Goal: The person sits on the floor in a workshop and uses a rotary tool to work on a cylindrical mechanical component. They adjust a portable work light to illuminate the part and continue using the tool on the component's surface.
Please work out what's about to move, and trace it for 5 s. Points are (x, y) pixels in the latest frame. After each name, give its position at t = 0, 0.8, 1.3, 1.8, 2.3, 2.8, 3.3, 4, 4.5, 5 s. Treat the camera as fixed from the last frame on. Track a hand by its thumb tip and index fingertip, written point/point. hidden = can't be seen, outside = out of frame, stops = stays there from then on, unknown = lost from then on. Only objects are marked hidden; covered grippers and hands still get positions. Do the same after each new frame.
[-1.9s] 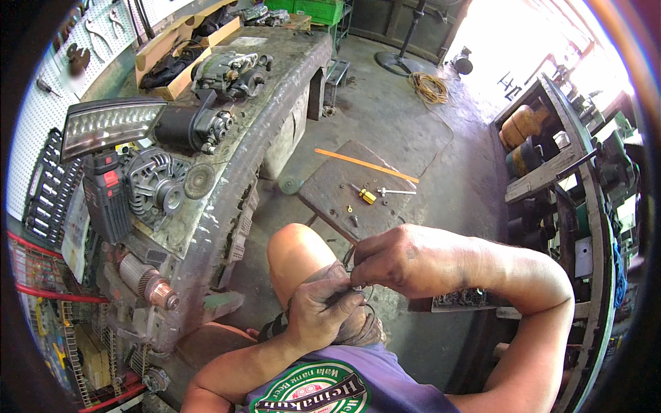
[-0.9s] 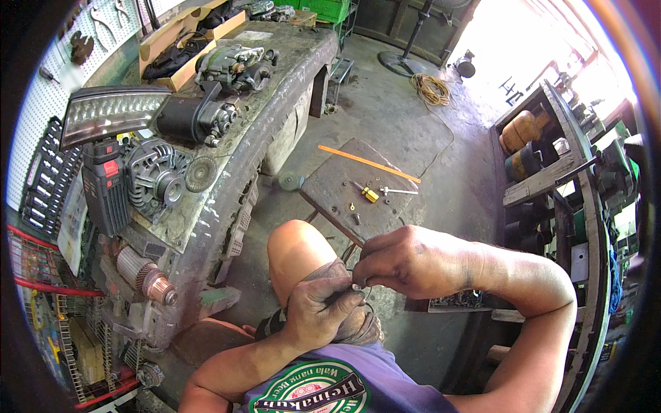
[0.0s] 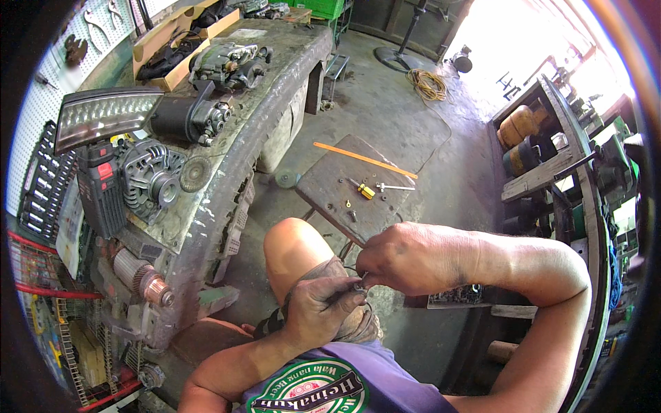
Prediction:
grey rotary tool: (342, 295) (344, 297) (341, 292) (336, 304) (337, 302) (339, 307) (341, 310) (349, 296) (352, 293) (356, 294)
small flat silver wrench: (396, 187) (396, 187) (396, 187) (396, 187) (381, 187) (374, 247) (369, 272) (369, 273) (378, 217) (378, 282)
left hand: (361, 296)/(360, 283) (365, 299)/(362, 286) (364, 289)/(362, 277) (351, 272)/(354, 269) (346, 273)/(352, 267) (354, 273)/(360, 270) (356, 280)/(363, 277) (372, 295)/(376, 288) (374, 298)/(377, 290) (374, 301)/(377, 291)
right hand: (370, 288)/(373, 275) (380, 290)/(369, 281) (373, 279)/(369, 269) (368, 280)/(341, 250) (388, 193)/(378, 181) (383, 252)/(368, 235) (385, 266)/(363, 264) (378, 279)/(358, 264) (405, 282)/(374, 279) (387, 288)/(371, 281)

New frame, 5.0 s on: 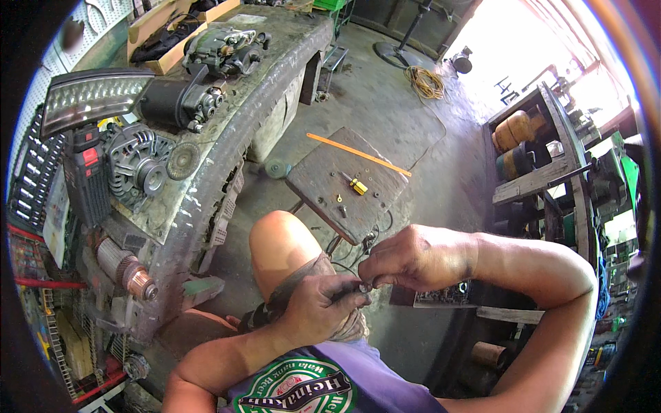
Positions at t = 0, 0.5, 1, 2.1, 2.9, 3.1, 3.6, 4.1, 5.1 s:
grey rotary tool: (345, 293) (341, 295) (339, 295) (343, 302) (344, 298) (338, 295) (339, 295) (343, 298) (321, 291)
small flat silver wrench: (369, 283) (373, 277) (370, 277) (363, 292) (373, 282) (370, 276) (366, 282) (368, 228) (377, 180)
left hand: (363, 301)/(366, 290) (363, 298)/(364, 288) (360, 299)/(362, 286) (364, 307)/(365, 296) (367, 302)/(366, 290) (361, 298)/(361, 286) (360, 299)/(361, 287) (366, 305)/(366, 295) (335, 298)/(332, 264)
right hand: (378, 289)/(362, 282) (377, 286)/(376, 273) (380, 282)/(364, 273) (389, 293)/(369, 288) (377, 291)/(380, 282) (380, 285)/(369, 276) (377, 285)/(360, 279) (392, 296)/(360, 290) (383, 189)/(371, 173)

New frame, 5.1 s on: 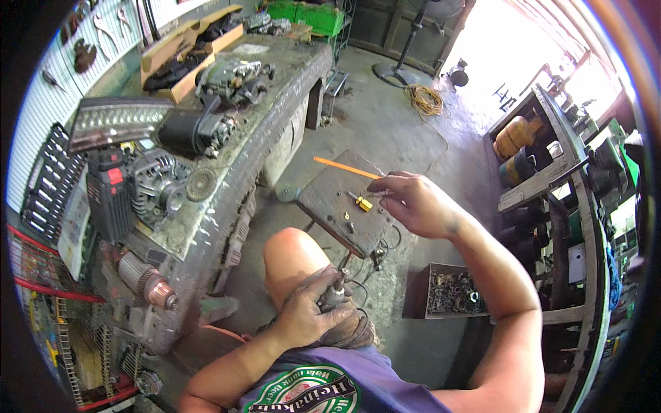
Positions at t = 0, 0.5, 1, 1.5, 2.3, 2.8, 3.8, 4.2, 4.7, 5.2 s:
grey rotary tool: (333, 299) (278, 300) (275, 309) (254, 296) (263, 295) (269, 291) (266, 295) stops
portable LED work light: (109, 162) (109, 162) (109, 162) (109, 162) (109, 162) (124, 159) (86, 205) (86, 204) (84, 211) (70, 234)
left hand: (346, 306)/(342, 274) (281, 287)/(266, 247) (246, 304)/(241, 275) (215, 334)/(205, 315) (234, 320)/(209, 287) (135, 155)/(115, 137) (85, 206)/(81, 185) (95, 205)/(88, 186) (94, 205)/(84, 192) (80, 233)/(71, 225)
right hand: (384, 203)/(373, 189) (354, 200)/(353, 181) (282, 338)/(265, 287) (254, 309)/(241, 288) (250, 289)/(247, 275) (255, 280)/(249, 277) (252, 285)/(246, 280) (252, 284)/(245, 280) (255, 294)/(247, 285) (252, 289)/(246, 280)

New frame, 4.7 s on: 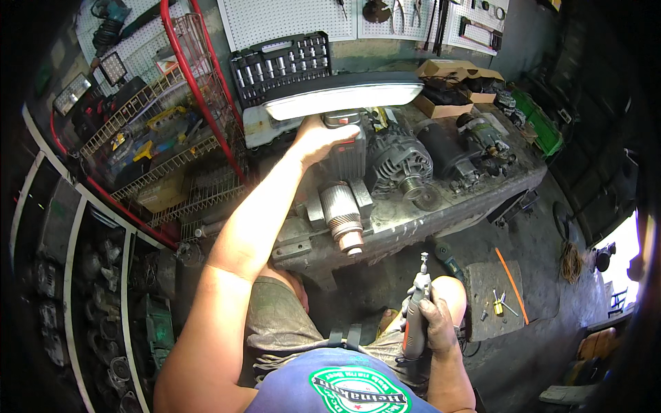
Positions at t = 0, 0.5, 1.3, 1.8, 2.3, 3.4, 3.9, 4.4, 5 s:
grey rotary tool: (416, 313) (418, 310) (445, 300) (527, 205) (417, 230) (455, 245) (443, 240) (431, 237) (486, 265)
portable LED work light: (344, 124) (311, 122) (302, 134) (305, 137) (299, 135) (299, 139) (285, 152) (291, 149) (295, 151)
left hand: (360, 131)/(348, 111) (322, 131)/(312, 117) (314, 144)/(302, 128) (319, 148)/(309, 129) (312, 147)/(302, 133) (312, 148)/(299, 128) (298, 166)/(285, 143) (295, 170)/(264, 137) (298, 177)/(245, 135)
right hand: (422, 302)/(411, 291) (422, 298)/(411, 287) (441, 299)/(441, 276) (556, 191)/(549, 166) (411, 241)/(405, 214) (447, 259)/(451, 231) (436, 247)/(438, 218) (423, 240)/(425, 211) (484, 276)/(477, 243)

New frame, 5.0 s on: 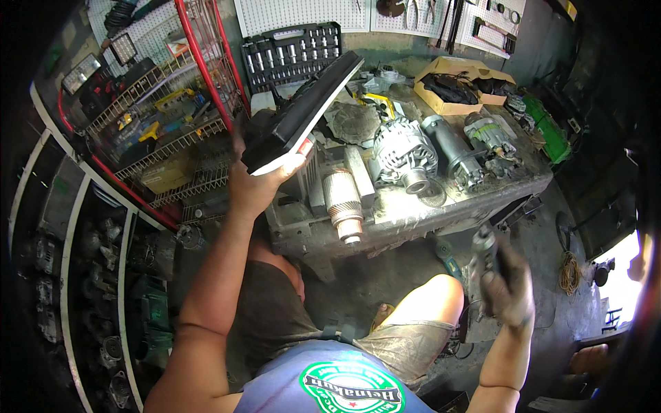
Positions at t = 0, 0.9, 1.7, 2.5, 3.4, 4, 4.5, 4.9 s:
grey rotary tool: (485, 263) (404, 283) (419, 255) (409, 259) (411, 244) (402, 238) (398, 235) (395, 233)
left hand: (301, 162)/(250, 117) (339, 355)/(340, 354) (411, 287)/(412, 265) (410, 270)/(404, 245) (411, 256)/(408, 235) (397, 248)/(394, 228) (394, 248)/(395, 231) (390, 245)/(391, 228)
right hand: (482, 274)/(478, 240) (406, 266)/(376, 270) (423, 267)/(412, 252) (414, 278)/(408, 253) (416, 262)/(409, 239) (402, 251)/(392, 234) (402, 246)/(387, 235) (396, 240)/(377, 232)

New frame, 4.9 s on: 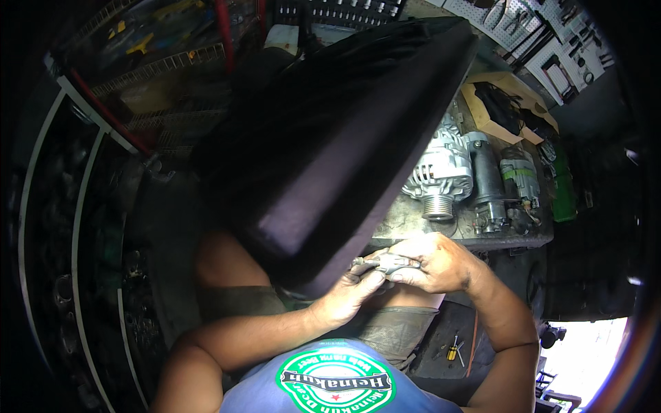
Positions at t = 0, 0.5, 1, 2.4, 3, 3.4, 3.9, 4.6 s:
grey rotary tool: (393, 263) (397, 260) (401, 260) (401, 258) (403, 257) (403, 256) (404, 256) (391, 259)
left hand: (381, 273)/(388, 249) (385, 271)/(392, 255) (391, 271)/(398, 259) (391, 271)/(396, 256) (392, 271)/(398, 258) (391, 269)/(398, 257) (392, 269)/(398, 259) (389, 267)/(394, 265)
right hand: (393, 278)/(375, 260) (396, 273)/(386, 258) (403, 276)/(387, 259) (397, 276)/(380, 260) (400, 273)/(384, 258) (405, 271)/(389, 251) (410, 271)/(396, 243) (409, 243)/(396, 223)

